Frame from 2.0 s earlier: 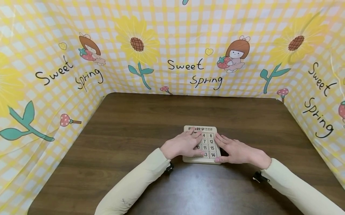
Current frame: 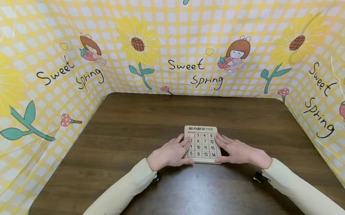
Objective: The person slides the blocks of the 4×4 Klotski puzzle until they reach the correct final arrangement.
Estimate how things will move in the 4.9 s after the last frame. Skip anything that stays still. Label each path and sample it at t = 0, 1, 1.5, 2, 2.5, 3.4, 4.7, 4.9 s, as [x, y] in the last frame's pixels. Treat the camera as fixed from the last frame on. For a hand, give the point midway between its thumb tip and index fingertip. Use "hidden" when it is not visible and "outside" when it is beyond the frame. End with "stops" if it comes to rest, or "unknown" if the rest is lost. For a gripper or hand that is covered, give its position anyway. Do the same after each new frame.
left hand: [187, 150] [188, 143] [188, 151] [188, 154] [188, 148] [186, 163] unknown

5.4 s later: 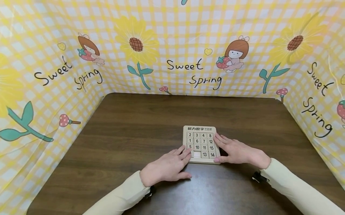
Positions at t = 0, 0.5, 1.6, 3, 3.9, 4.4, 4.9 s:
number 13 tile: [205, 155] [205, 154] [197, 154] hidden hidden hidden hidden
left hand: [186, 163] [199, 165] [193, 165] [200, 165] [204, 157] [205, 157] [206, 165]

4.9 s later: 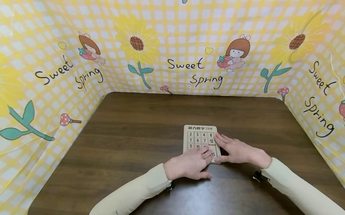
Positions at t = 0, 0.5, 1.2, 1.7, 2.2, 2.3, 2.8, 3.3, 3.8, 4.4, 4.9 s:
number 12 tile: [211, 141] [211, 141] [212, 141] [212, 147] stops
left hand: [206, 164] [205, 153] [205, 150] [206, 157] [205, 153] [205, 150] [205, 144] [206, 148] [205, 149] [199, 142] [202, 144]

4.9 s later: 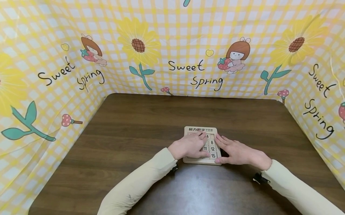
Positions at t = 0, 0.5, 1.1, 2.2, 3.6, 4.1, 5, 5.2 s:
left hand: [202, 145] [206, 145] [192, 142] [199, 144] [187, 144] [193, 145] [187, 150] [187, 149]

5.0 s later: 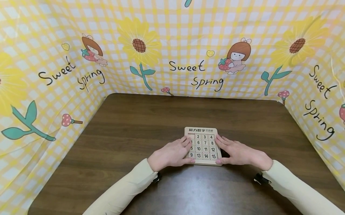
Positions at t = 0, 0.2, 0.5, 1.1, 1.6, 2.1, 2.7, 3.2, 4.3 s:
number 9 tile: [191, 155] [191, 155] [191, 155] [191, 155] [191, 155] [191, 155] [191, 155] [191, 154] [192, 148]
left hand: [187, 151] [187, 150] [187, 146] [187, 148] [187, 160] [188, 155] [188, 156] [187, 167] [195, 166]

